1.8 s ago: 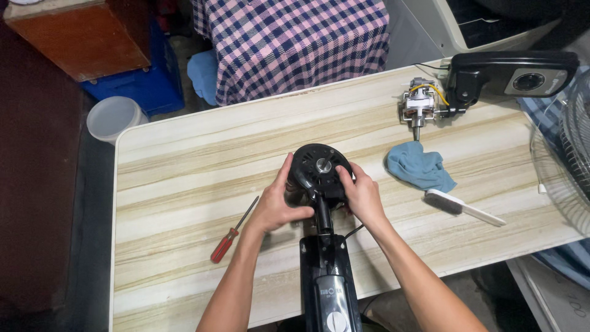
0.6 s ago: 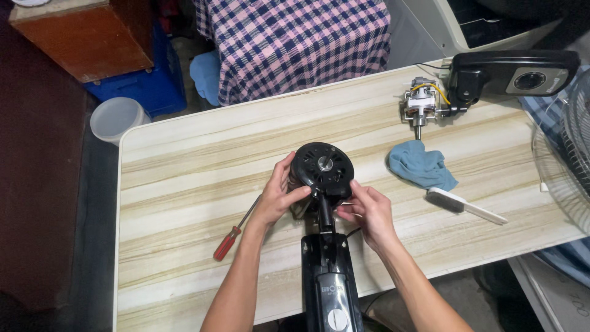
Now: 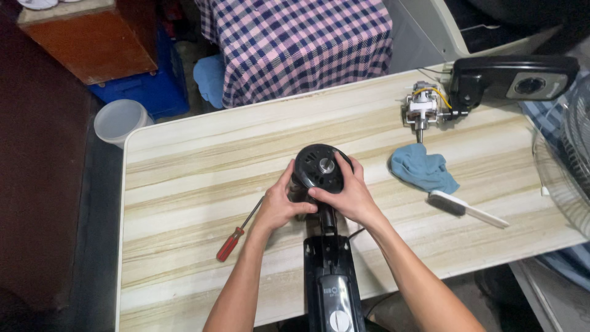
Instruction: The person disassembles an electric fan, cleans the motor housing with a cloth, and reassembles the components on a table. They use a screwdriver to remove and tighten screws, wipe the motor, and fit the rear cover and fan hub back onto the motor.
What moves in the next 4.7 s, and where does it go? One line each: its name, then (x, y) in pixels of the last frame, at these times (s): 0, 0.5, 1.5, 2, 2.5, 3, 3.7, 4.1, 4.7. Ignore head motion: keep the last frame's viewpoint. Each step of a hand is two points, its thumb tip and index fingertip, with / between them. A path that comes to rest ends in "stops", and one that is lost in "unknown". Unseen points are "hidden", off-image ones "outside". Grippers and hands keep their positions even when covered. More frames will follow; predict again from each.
black electric fan body with motor housing: (325, 209) (325, 209) (322, 204) (345, 202) (345, 214) (343, 217) (325, 211) (330, 211) (327, 218)
left hand: (317, 210)/(292, 157) (311, 209)/(292, 155) (287, 199)/(306, 200) (337, 230)/(301, 204) (387, 251)/(378, 213) (396, 254)/(387, 218) (339, 226)/(328, 185) (313, 217)/(292, 189) (290, 199)/(307, 193)
right hand: (314, 195)/(340, 155) (306, 198)/(339, 149) (304, 182)/(342, 151) (414, 154)/(378, 146) (367, 203)/(341, 199) (358, 200)/(333, 200) (370, 175)/(341, 170) (379, 167)/(347, 170) (331, 192)/(340, 161)

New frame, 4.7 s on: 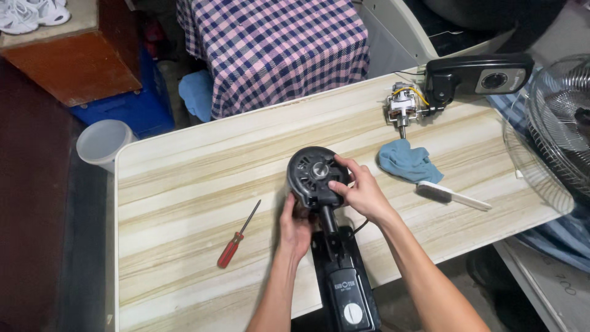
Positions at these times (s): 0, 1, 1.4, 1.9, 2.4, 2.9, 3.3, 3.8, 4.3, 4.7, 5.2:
black electric fan body with motor housing: (325, 212) (327, 209) (323, 207) (330, 204) (330, 204) (332, 196) (330, 202) (335, 197) (332, 198) (327, 197) (327, 197)
small metal screw: hidden hidden hidden (347, 182) hidden hidden hidden hidden hidden hidden (296, 197)
left hand: (289, 195)/(304, 189) (308, 183)/(289, 180) (306, 183)/(286, 180) (350, 183)/(350, 175) (313, 162)/(309, 158) (285, 168)/(285, 166) (281, 172)/(283, 170) (279, 221)/(276, 217) (283, 193)/(283, 189) (284, 195)/(283, 192) (293, 202)/(291, 196)
right hand: (328, 184)/(334, 155) (368, 189)/(368, 183) (370, 205)/(368, 202) (348, 181)/(341, 181) (352, 167)/(342, 164) (324, 202)/(355, 168) (325, 220)/(343, 213) (348, 209)/(348, 190) (314, 209)/(327, 168) (319, 223)/(323, 170) (324, 222)/(320, 170)

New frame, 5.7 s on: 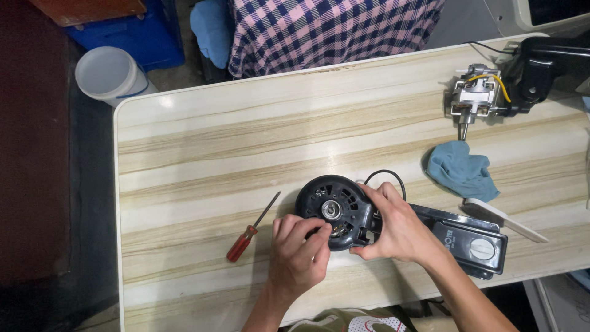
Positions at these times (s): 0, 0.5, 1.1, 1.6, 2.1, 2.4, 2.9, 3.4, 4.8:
black electric fan body with motor housing: (367, 221) (369, 222) (370, 221) (371, 222) (371, 223) (371, 223) (372, 225) (369, 225) (365, 253)
left hand: (325, 241)/(330, 228) (328, 229)/(329, 222) (327, 225)/(323, 221) (330, 228)/(326, 221) (321, 239)/(317, 233) (334, 239)/(336, 229) (326, 242)/(304, 211) (329, 212)/(334, 186) (316, 200)/(335, 203)
right hand: (357, 253)/(361, 185) (358, 254)/(363, 184) (359, 253)/(366, 184) (360, 253)/(366, 184) (360, 254)/(366, 185) (358, 255)/(364, 183) (356, 255)/(364, 182) (369, 250)/(354, 182) (394, 251)/(385, 256)

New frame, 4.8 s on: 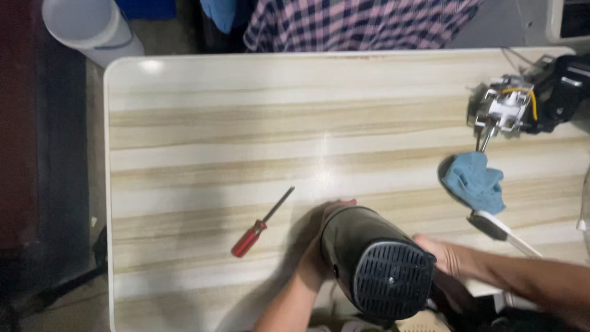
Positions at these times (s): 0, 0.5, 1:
black electric fan body with motor housing: (383, 266) (392, 237) (412, 235)
left hand: (343, 207)/(363, 213) (329, 199)/(351, 201) (337, 198)/(359, 193)
right hand: (405, 262)/(395, 265) (397, 271)/(373, 265) (398, 246)/(371, 255)

